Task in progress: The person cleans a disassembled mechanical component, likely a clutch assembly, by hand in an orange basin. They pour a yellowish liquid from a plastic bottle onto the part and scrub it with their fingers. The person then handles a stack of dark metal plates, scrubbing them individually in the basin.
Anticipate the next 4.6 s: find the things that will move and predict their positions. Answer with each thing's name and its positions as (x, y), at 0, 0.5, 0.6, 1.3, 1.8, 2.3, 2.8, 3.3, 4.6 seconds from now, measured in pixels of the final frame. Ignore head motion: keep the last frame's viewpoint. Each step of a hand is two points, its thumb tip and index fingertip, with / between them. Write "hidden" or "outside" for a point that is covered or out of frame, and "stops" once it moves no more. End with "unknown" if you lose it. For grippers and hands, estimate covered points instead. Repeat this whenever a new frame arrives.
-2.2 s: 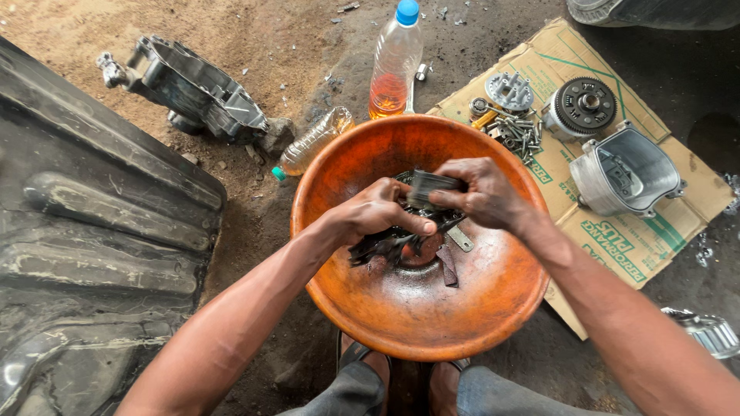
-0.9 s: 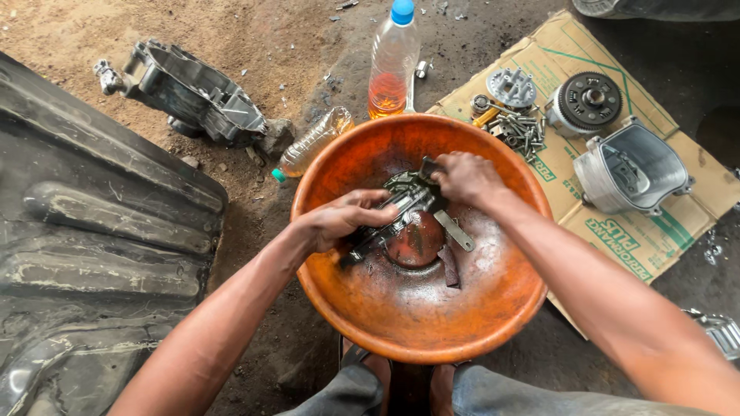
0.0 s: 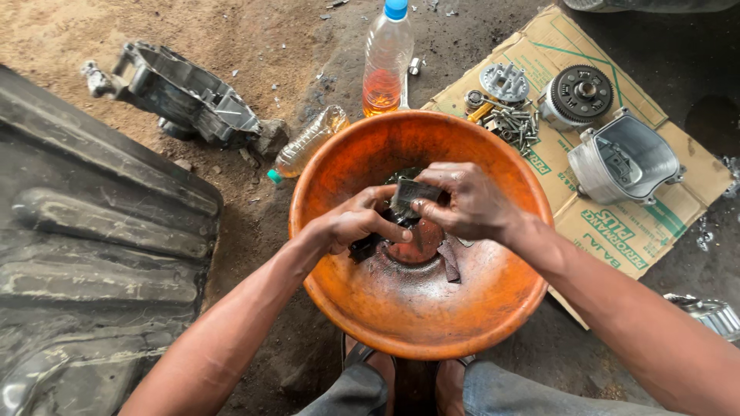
black ring-shaped metal engine housing: (379, 225) (383, 215) (378, 223) (375, 201) (401, 192) (409, 186) (420, 191) (402, 197) (396, 192)
small dark scrubbing pad: (415, 194) (411, 187) (405, 185) (423, 174) (371, 221) (377, 222) (377, 185) (389, 228) (383, 230)
left hand: (406, 239)/(420, 203) (394, 241)/(412, 203) (393, 234)/(407, 202) (341, 169)/(370, 177) (351, 166)/(382, 167) (352, 156)/(387, 169) (353, 151)/(390, 166) (353, 150)/(389, 166) (357, 184)/(377, 165)
right hand: (419, 208)/(419, 193) (418, 194)/(413, 186) (413, 194)/(412, 181) (422, 176)/(430, 181) (377, 232)/(378, 220) (378, 233)/(385, 223) (376, 196)/(387, 183) (393, 235)/(395, 220) (378, 245)/(382, 231)

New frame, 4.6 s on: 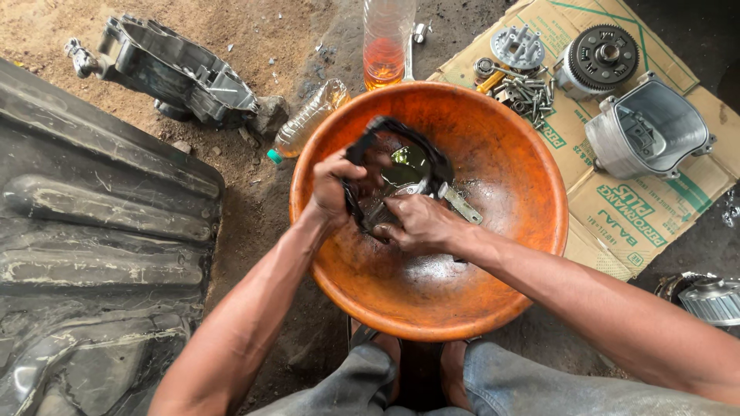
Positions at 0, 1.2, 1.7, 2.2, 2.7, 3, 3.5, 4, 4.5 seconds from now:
black ring-shaped metal engine housing: (397, 177) (392, 155) (382, 161) (385, 155) (418, 148) (425, 149) (423, 143) (423, 146) (426, 159)
small dark scrubbing pad: (384, 216) (389, 205) (393, 198) hidden hidden hidden hidden hidden hidden
left hand: (356, 169)/(377, 149) (372, 151)/(385, 148) (378, 166)/(384, 172) (367, 201)/(348, 172) (385, 191)/(373, 153) (398, 194)/(378, 157) (379, 184)/(379, 167) (387, 190)/(386, 164) (379, 186)/(386, 156)
right hand: (379, 232)/(383, 217) (380, 215)/(381, 200) (392, 214)/(396, 193) (447, 166)/(458, 168) (410, 191)/(415, 183) (413, 187)/(421, 188) (424, 192)/(412, 173) (418, 188)/(410, 182) (419, 172)/(433, 169)

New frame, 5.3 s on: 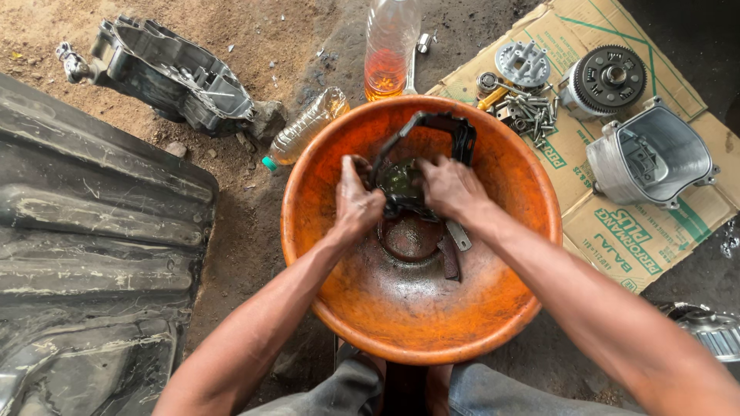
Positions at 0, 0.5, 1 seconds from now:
left hand: (372, 191)/(365, 163) (382, 190)/(374, 158) (373, 173)/(384, 183)
right hand: (423, 184)/(423, 171) (401, 204)/(405, 181) (408, 211)/(413, 189)

